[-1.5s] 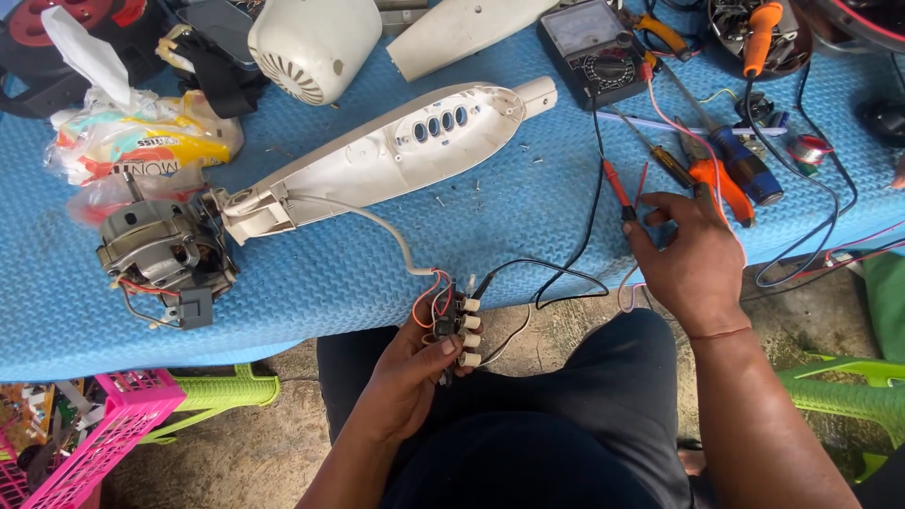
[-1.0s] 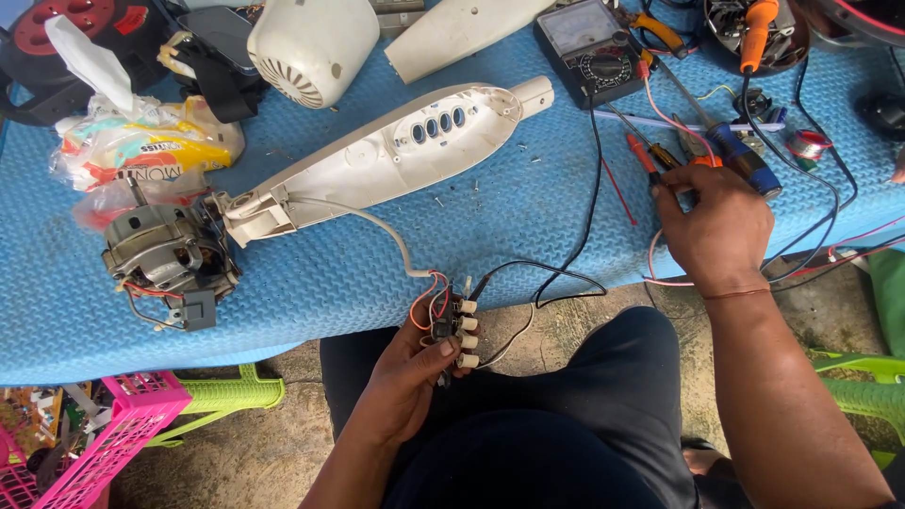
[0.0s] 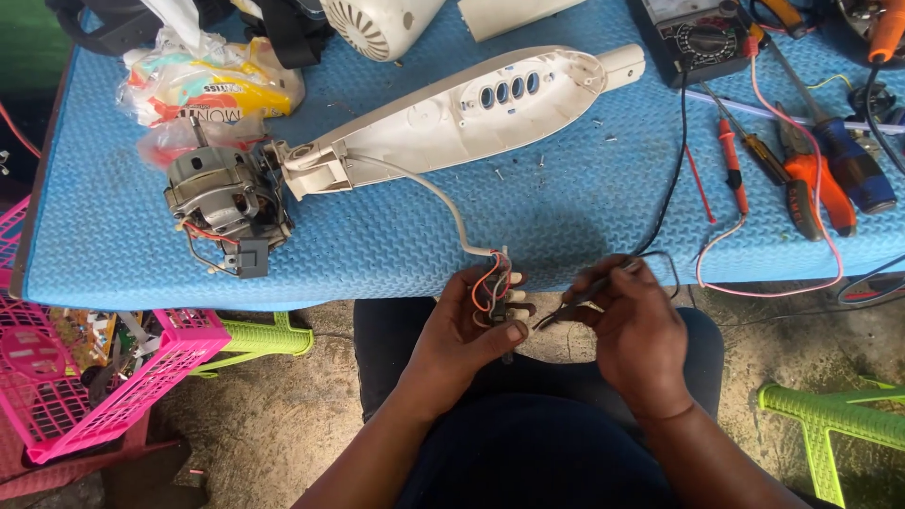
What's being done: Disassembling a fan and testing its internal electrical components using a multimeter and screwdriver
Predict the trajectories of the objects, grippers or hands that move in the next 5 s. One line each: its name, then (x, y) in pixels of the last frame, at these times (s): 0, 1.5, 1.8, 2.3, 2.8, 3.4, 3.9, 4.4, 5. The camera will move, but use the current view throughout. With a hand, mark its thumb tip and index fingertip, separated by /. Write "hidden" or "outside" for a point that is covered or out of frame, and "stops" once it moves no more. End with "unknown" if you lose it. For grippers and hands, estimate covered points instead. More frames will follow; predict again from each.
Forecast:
push-button fan switch block with wires: (503, 304) (504, 330) (510, 341) (506, 340) (510, 332) (534, 330) (529, 329) (513, 335) (524, 348)
black multimeter probe: (580, 298) (594, 323) (589, 303) (566, 326) (559, 307) (620, 316) (599, 322) (551, 312) (538, 281)
left hand: (525, 333)/(503, 271) (507, 344)/(494, 312) (511, 351)/(501, 324) (525, 353)/(521, 323) (530, 345)/(527, 319) (531, 349)/(525, 314) (530, 348)/(524, 314) (524, 342)/(511, 308) (511, 332)/(513, 304)
right hand: (623, 272)/(600, 269) (539, 330)/(540, 305) (549, 315)/(551, 308) (533, 334)/(521, 317) (525, 322)/(521, 298) (639, 309)/(621, 316) (587, 323)/(577, 320) (535, 319)/(547, 318) (522, 292)/(530, 286)

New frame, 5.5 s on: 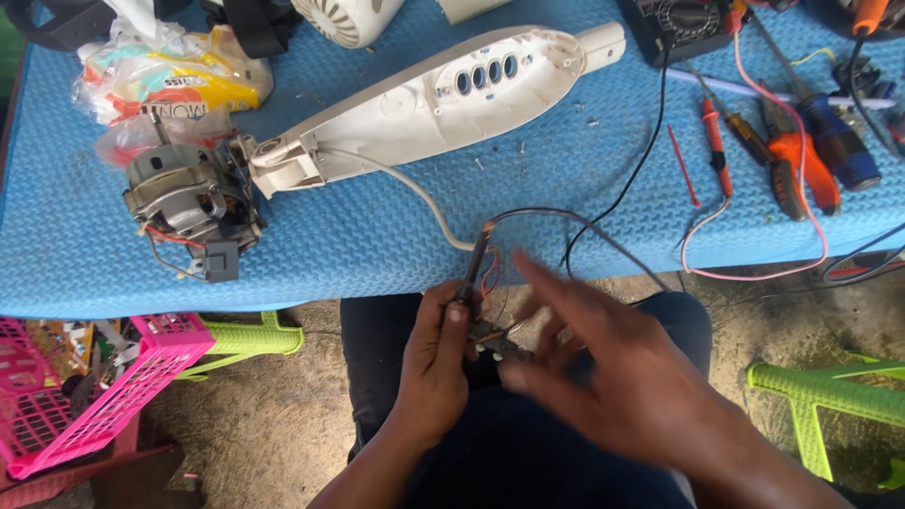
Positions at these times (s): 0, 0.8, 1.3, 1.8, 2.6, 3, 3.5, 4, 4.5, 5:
push-button fan switch block with wires: (489, 335) (485, 326) (504, 316) (499, 303) (507, 305) (501, 307) (500, 301) stops
red multimeter probe: (715, 141) (747, 132) (846, 314) (570, 357) (561, 363) (555, 344) (579, 338) (604, 301) (590, 303) (585, 308)
black multimeter probe: (477, 263) (466, 255) (486, 259) (512, 262) (525, 280) (525, 286) (523, 283) (514, 269) stops
left hand: (458, 309)/(481, 295) (451, 299)/(473, 291) (463, 297)/(486, 280) (473, 294)/(495, 283) stops
right hand: (520, 379)/(514, 269) (759, 171)/(766, 134) (859, 455)/(837, 342) (559, 377)/(541, 340) (543, 375)/(528, 343) (528, 357)/(513, 324) (515, 337)/(501, 306) (570, 302)/(542, 283) (553, 306)/(534, 286) (546, 310)/(527, 291)

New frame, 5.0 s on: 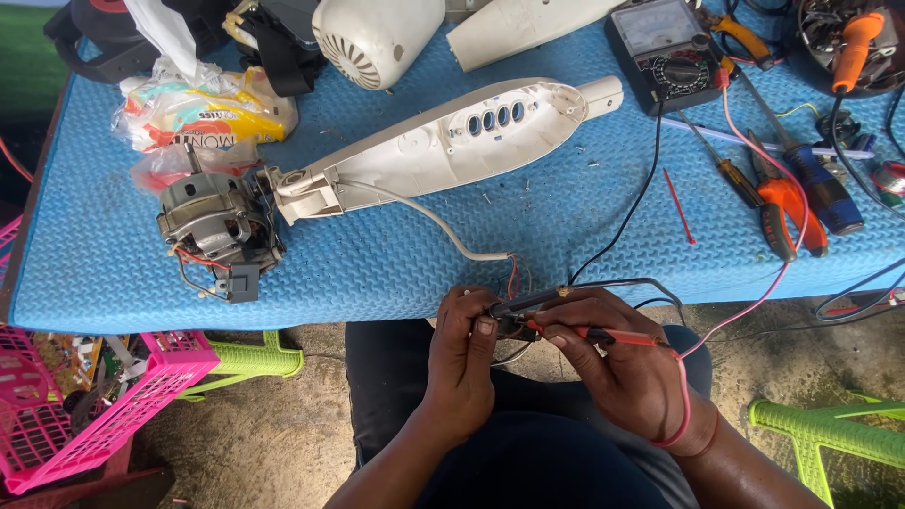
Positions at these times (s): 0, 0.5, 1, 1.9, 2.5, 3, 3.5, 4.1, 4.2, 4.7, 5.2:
push-button fan switch block with wires: (512, 325) (513, 327) (516, 325) (531, 298) (523, 291) (530, 249) (563, 252) (557, 278) (557, 282) (565, 273) (550, 288)
red multimeter probe: (594, 335) (589, 338) (594, 331) (639, 285) (648, 280) (678, 346) (622, 345) (666, 326) (661, 315) (679, 282) (647, 308)
black multimeter probe: (529, 301) (528, 299) (535, 289) (519, 259) (620, 244) (634, 318) (590, 329) (627, 310) (618, 311) (618, 308) (602, 295)
thin wire with white connector cap: hidden hidden hidden hidden hidden hidden hidden (509, 276) (510, 283) (505, 282) (484, 281)
left hand: (486, 321)/(502, 311) (488, 321)/(502, 312) (492, 315)/(507, 308) (492, 284)/(502, 273) (506, 288)/(515, 261) (510, 260)/(498, 200) (537, 278)/(537, 227) (566, 305)/(522, 270) (568, 306)/(522, 278) (525, 295)/(515, 276) (505, 292)/(503, 277)
right hand: (555, 337)/(538, 318) (550, 337)/(539, 322) (554, 332)/(543, 319) (592, 288)/(569, 275) (596, 243)/(566, 249) (608, 323)/(589, 310) (556, 326)/(541, 307) (596, 301)/(599, 248) (597, 291)/(594, 245) (602, 274)/(588, 251) (565, 317)/(566, 259)

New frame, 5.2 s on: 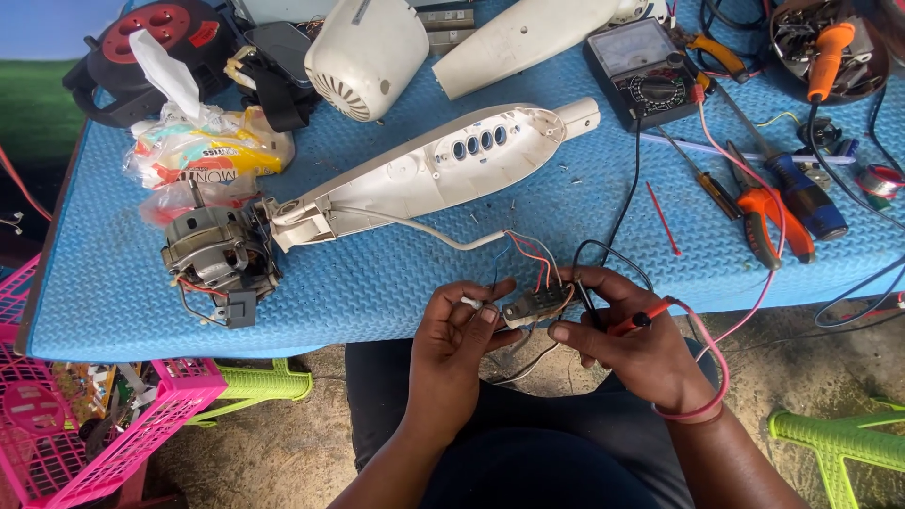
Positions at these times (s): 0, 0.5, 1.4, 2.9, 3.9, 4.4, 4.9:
push-button fan switch block with wires: (536, 307) (557, 291) (554, 283) (552, 273) stops
red multimeter probe: (635, 322) (637, 314) (634, 302) (655, 386) (614, 405) (601, 406) (590, 407)
black multimeter probe: (591, 311) (607, 299) (605, 291) (562, 315) (552, 328) (552, 328) (542, 327)
thin wire with white connector cap: (471, 303) (480, 290) (458, 288) (486, 280) (487, 282) (489, 282) (483, 277)
left hand: (491, 313)/(489, 298) (464, 309)/(470, 300) (472, 295)/(482, 289) (475, 275)/(494, 274) (475, 277)/(495, 273) (477, 277)/(496, 274) (476, 278)/(487, 253)
right hand: (555, 334)/(554, 277) (564, 307)/(575, 279) (566, 293)/(579, 261) (592, 343)/(576, 313) (562, 356)/(554, 324) (559, 357)/(550, 327) (551, 359)/(545, 327)

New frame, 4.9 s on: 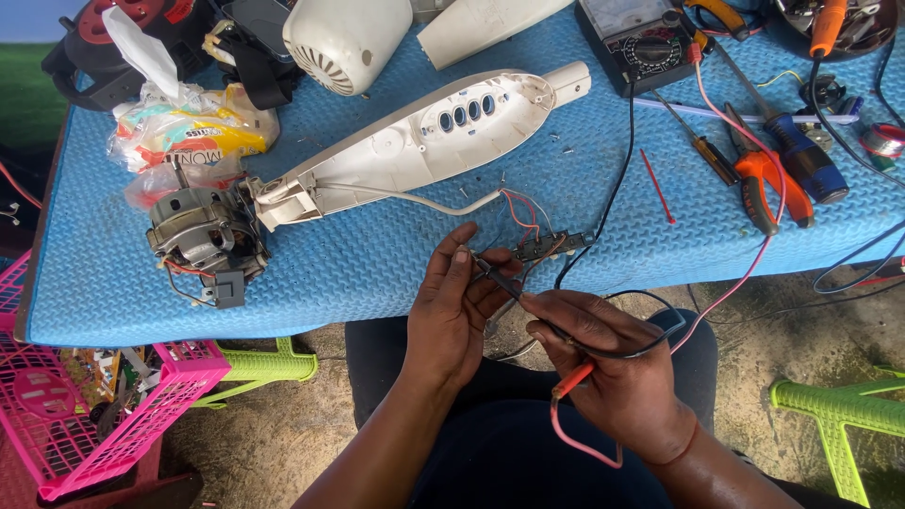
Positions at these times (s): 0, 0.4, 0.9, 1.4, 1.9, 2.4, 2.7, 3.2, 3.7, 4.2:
red multimeter probe: (574, 379) (572, 377) (574, 382) (807, 387) (618, 245) (629, 251) (606, 256) (593, 250) (590, 248) (585, 251)
black multimeter probe: (526, 301) (527, 300) (529, 304) (508, 294) (509, 287) (514, 287) (515, 289) stops
thin wire with white connector cap: (470, 253) (470, 251) (470, 250) (462, 231) (464, 227) (467, 230) (467, 234) stops
left hand: (462, 254)/(474, 229) (496, 275)/(481, 235) (491, 271)/(480, 230) (480, 258)/(476, 213) (487, 256)/(479, 212) (488, 256)/(479, 215) (491, 261)/(480, 218) stops
right hand: (536, 333)/(528, 301) (537, 334)/(529, 301) (530, 347)/(542, 285) (781, 330)/(653, 334) (562, 238)/(574, 229) (596, 248)/(587, 218) (567, 256)/(562, 230) (551, 251)/(545, 240) (550, 248)/(542, 241) (542, 248)/(544, 242)

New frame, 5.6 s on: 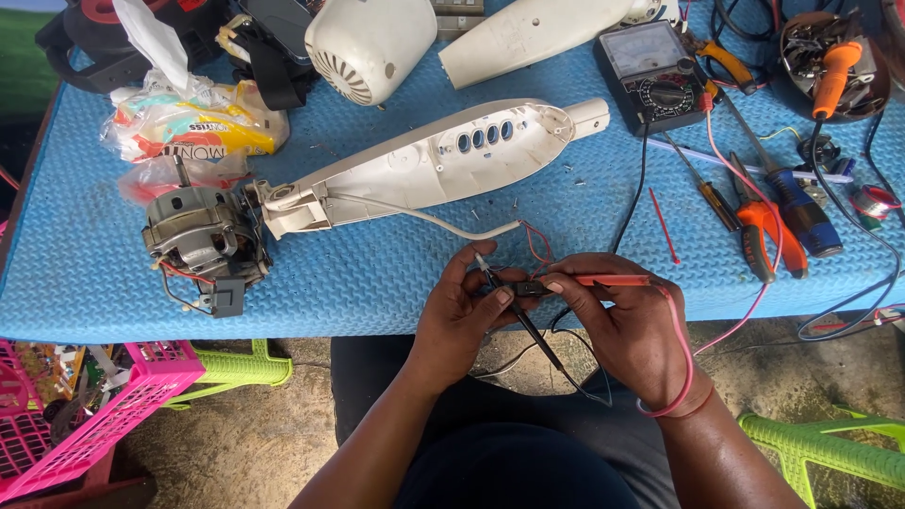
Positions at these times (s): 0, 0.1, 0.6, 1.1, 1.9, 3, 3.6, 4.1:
red multimeter probe: (597, 280) (594, 283) (586, 285) (682, 311) (599, 377) hidden (593, 366) (583, 362)
black multimeter probe: (525, 320) (524, 321) (524, 322) (525, 318) (554, 323) (799, 428) (546, 320) (538, 311)
left hand: (505, 293)/(493, 245) (505, 293)/(492, 244) (506, 291)/(492, 244) (506, 293)/(497, 248) (521, 294)/(500, 250) (479, 257)/(504, 260) (474, 257)/(494, 267) (471, 255)/(497, 264)
right hand: (553, 277)/(555, 274) (550, 276)/(554, 272) (550, 281)/(550, 277) (650, 296)/(625, 280) (561, 352)/(558, 317) (881, 359)/(888, 407) (562, 350)/(558, 329) (557, 348)/(555, 318)

